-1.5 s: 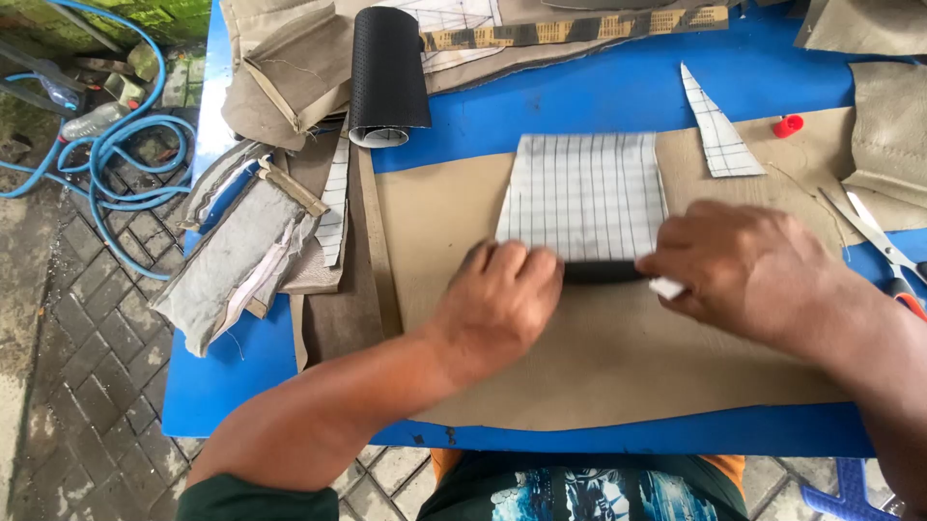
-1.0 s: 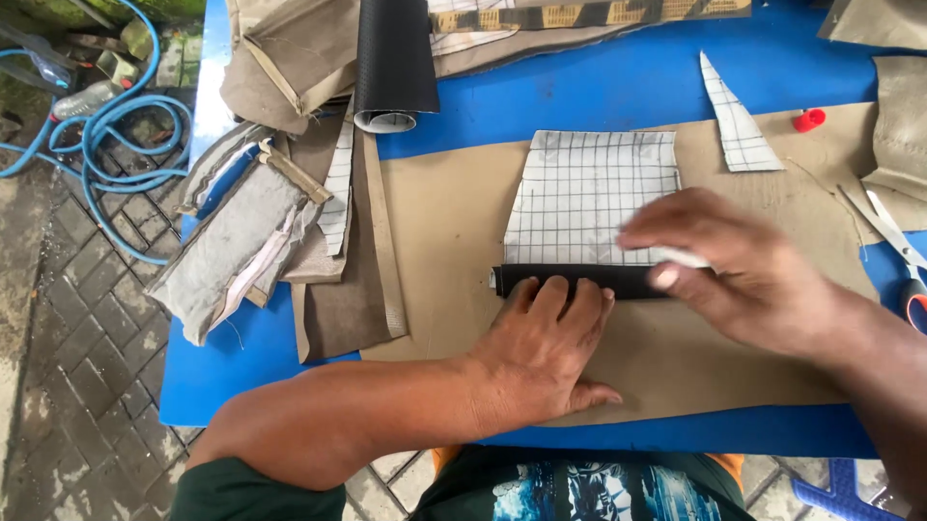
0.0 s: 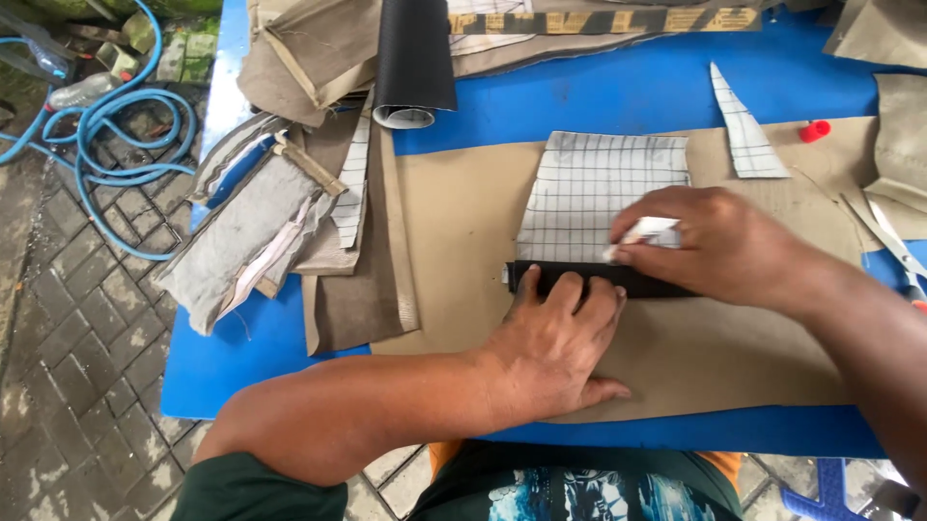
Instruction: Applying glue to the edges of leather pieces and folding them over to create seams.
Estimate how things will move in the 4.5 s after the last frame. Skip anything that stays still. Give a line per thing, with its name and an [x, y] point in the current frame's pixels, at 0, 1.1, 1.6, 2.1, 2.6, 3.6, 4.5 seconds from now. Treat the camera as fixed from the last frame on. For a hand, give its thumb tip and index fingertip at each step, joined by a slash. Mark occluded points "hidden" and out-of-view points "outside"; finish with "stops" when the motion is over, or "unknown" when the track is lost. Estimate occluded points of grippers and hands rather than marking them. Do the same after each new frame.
black leather piece with white grid backing: [601, 217] [615, 200] [613, 204] [613, 239] [605, 190] [614, 236] [614, 226]
white glue tube: [643, 234] [680, 237] [689, 257] [712, 232] [558, 237] [682, 281] [714, 194]
left hand: [630, 396]/[616, 289] [574, 244]/[594, 238] [574, 254]/[597, 238] [637, 412]/[625, 294] [635, 403]/[607, 298] [616, 364]/[632, 289] [624, 366]/[616, 260]
right hand: [622, 257]/[614, 243] [678, 240]/[671, 229] [681, 263]/[671, 236] [694, 247]/[680, 242] [538, 256]/[532, 238] [668, 298]/[663, 278] [695, 215]/[683, 196]

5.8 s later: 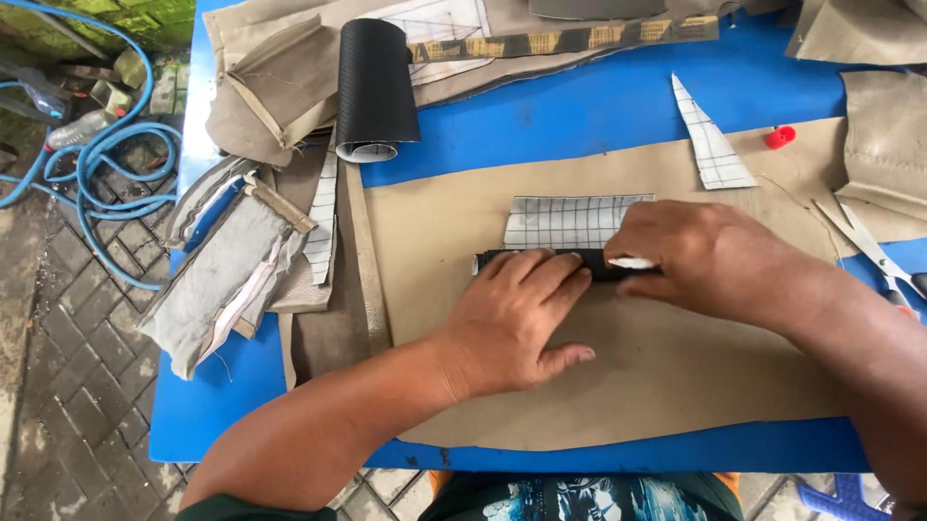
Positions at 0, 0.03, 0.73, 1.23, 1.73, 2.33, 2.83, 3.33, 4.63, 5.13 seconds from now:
black leather piece with white grid backing: [577, 236] [577, 236] [581, 225] [559, 225] [584, 225] [576, 234] [565, 250] [578, 249] [532, 180] [555, 200]
white glue tube: [632, 262] [632, 259] [686, 171] [583, 185] [650, 165] [614, 261] [624, 230] [640, 232] [597, 179] [629, 190]
left hand: [594, 355]/[584, 271] [594, 351]/[584, 268] [589, 355]/[578, 261] [590, 355]/[574, 262] [589, 351]/[578, 262] [562, 297]/[566, 230] [511, 242]/[528, 227] [523, 238]/[543, 218] [604, 430]/[644, 361] [599, 381]/[625, 311]
right hand: [619, 286]/[614, 258] [616, 278]/[613, 256] [641, 195]/[638, 181] [561, 209]/[556, 202] [636, 180]/[612, 162] [616, 249]/[592, 228] [604, 244]/[596, 223] [627, 265]/[596, 229] [576, 212]/[573, 162] [620, 216]/[612, 182]

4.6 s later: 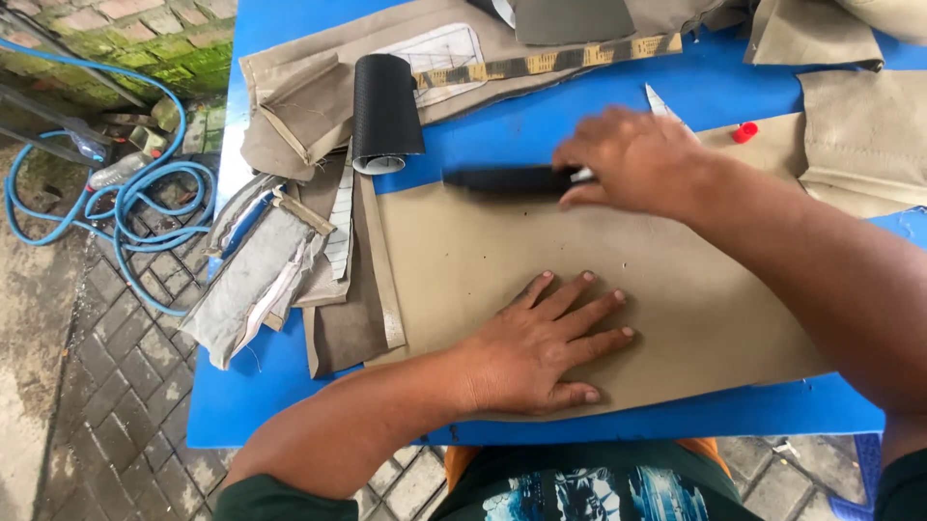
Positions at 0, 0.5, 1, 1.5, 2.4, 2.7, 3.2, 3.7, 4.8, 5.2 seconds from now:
black leather piece with white grid backing: [524, 179] [547, 197] [577, 223] [589, 229] [547, 195] [532, 198] [531, 188] [549, 190] [547, 186] [540, 192]
white glue tube: [582, 175] [611, 184] [633, 187] [682, 112] [626, 225] [598, 187] [615, 252] [627, 273] [550, 259] [523, 308]
left hand: [598, 397]/[631, 332] [588, 347]/[608, 284] [575, 305]/[568, 230] [573, 309]/[551, 257] [468, 271]/[497, 260] [482, 279]/[497, 309] [509, 324]/[506, 289] [516, 336]/[502, 307] [499, 330]/[520, 280] [476, 325]/[509, 291]
right hand: [565, 205]/[560, 162] [606, 208]/[596, 178] [602, 211]/[601, 214] [632, 114]/[641, 121] [618, 263]/[614, 247] [590, 200]/[557, 140] [621, 296]/[612, 266] [623, 304]/[623, 294] [532, 292]/[521, 259] [502, 337]/[495, 310]

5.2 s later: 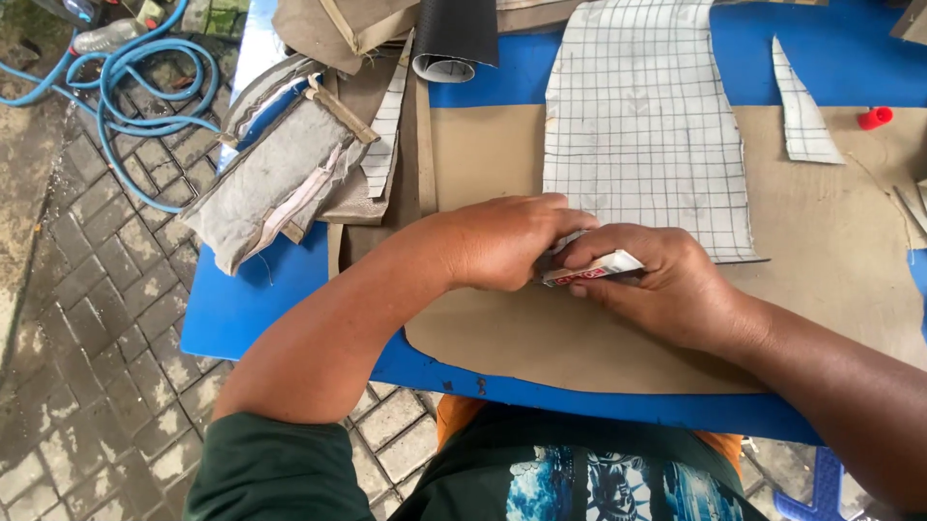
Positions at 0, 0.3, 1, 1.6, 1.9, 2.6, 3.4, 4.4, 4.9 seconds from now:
black leather piece with white grid backing: [643, 137] [643, 140] [639, 143] [643, 147] [644, 140] [643, 128] [643, 123] stops
white glue tube: [594, 268] [610, 263] [671, 227] [742, 209] [752, 188] [734, 207] [728, 206] [597, 202] [773, 183]
left hand: [530, 277]/[576, 246] [526, 278]/[563, 264] [521, 251]/[593, 254] [523, 253]/[591, 253] [557, 309]/[589, 249] [546, 229]/[561, 216] [654, 336]/[632, 230] [657, 353]/[628, 246] [654, 323]/[658, 224]
right hand: [562, 296]/[560, 265] [592, 285]/[580, 262] [645, 255]/[649, 249] [734, 226]/[729, 235] [749, 208]/[738, 226] [728, 230]/[714, 214] [707, 239]/[721, 213] [592, 218]/[577, 195] [755, 200]/[743, 191]

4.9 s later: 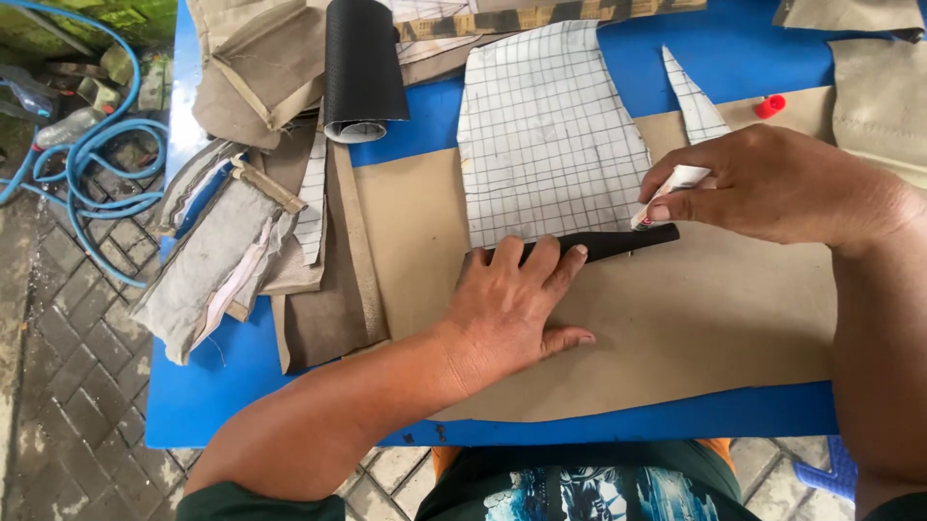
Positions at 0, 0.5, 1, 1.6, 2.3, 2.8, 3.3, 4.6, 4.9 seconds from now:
black leather piece with white grid backing: [547, 149] [551, 145] [548, 136] [568, 182] [564, 179] [571, 172] [572, 180] [573, 163] [580, 158]
white glue tube: [669, 192] [667, 204] [639, 207] [645, 260] [607, 202] [518, 254] [664, 232] [639, 231] [642, 230]
left hand: [592, 341]/[576, 245] [524, 273]/[545, 236] [512, 227]/[507, 245] [583, 376]/[570, 275] [590, 393]/[570, 274] [593, 391]/[561, 273] [583, 365]/[577, 264] [526, 232]/[529, 239] [506, 240]/[524, 253]
right hand: [653, 213]/[647, 202] [649, 227]/[633, 224] [640, 213]/[619, 203] [639, 291]/[631, 272] [574, 229]/[573, 205] [518, 270]/[497, 247] [661, 246]/[645, 234] [628, 265]/[627, 238] [641, 247]/[627, 234]

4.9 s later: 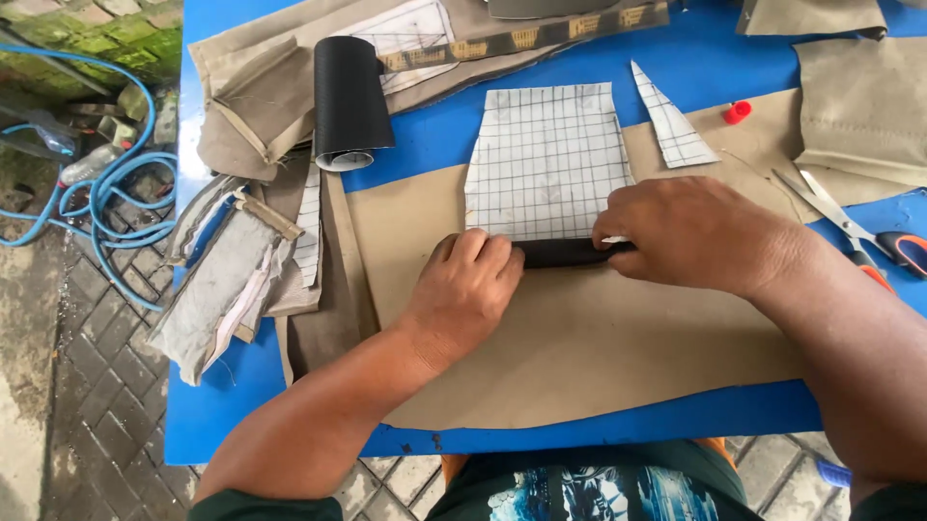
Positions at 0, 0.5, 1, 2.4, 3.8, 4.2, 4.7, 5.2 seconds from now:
black leather piece with white grid backing: [549, 177] [543, 206] [537, 208] [537, 207] [534, 199] [525, 178] [522, 199] [537, 196]
white glue tube: [614, 240] [630, 245] [602, 206] [638, 250] [619, 188] [488, 218] [551, 201] [646, 167]
left hand: [482, 258]/[502, 268] [570, 367]/[563, 286] [579, 432]/[549, 304] [550, 333]/[558, 278] [574, 410]/[584, 291] [570, 410]/[574, 296] [569, 409]/[578, 294] [570, 408]/[582, 292]
right hand: [614, 257]/[602, 245] [622, 283]/[610, 269] [582, 234]/[586, 224] [637, 300]/[616, 270] [616, 201]/[600, 179] [474, 236]/[471, 231] [541, 220]/[536, 212] [623, 191]/[620, 180]

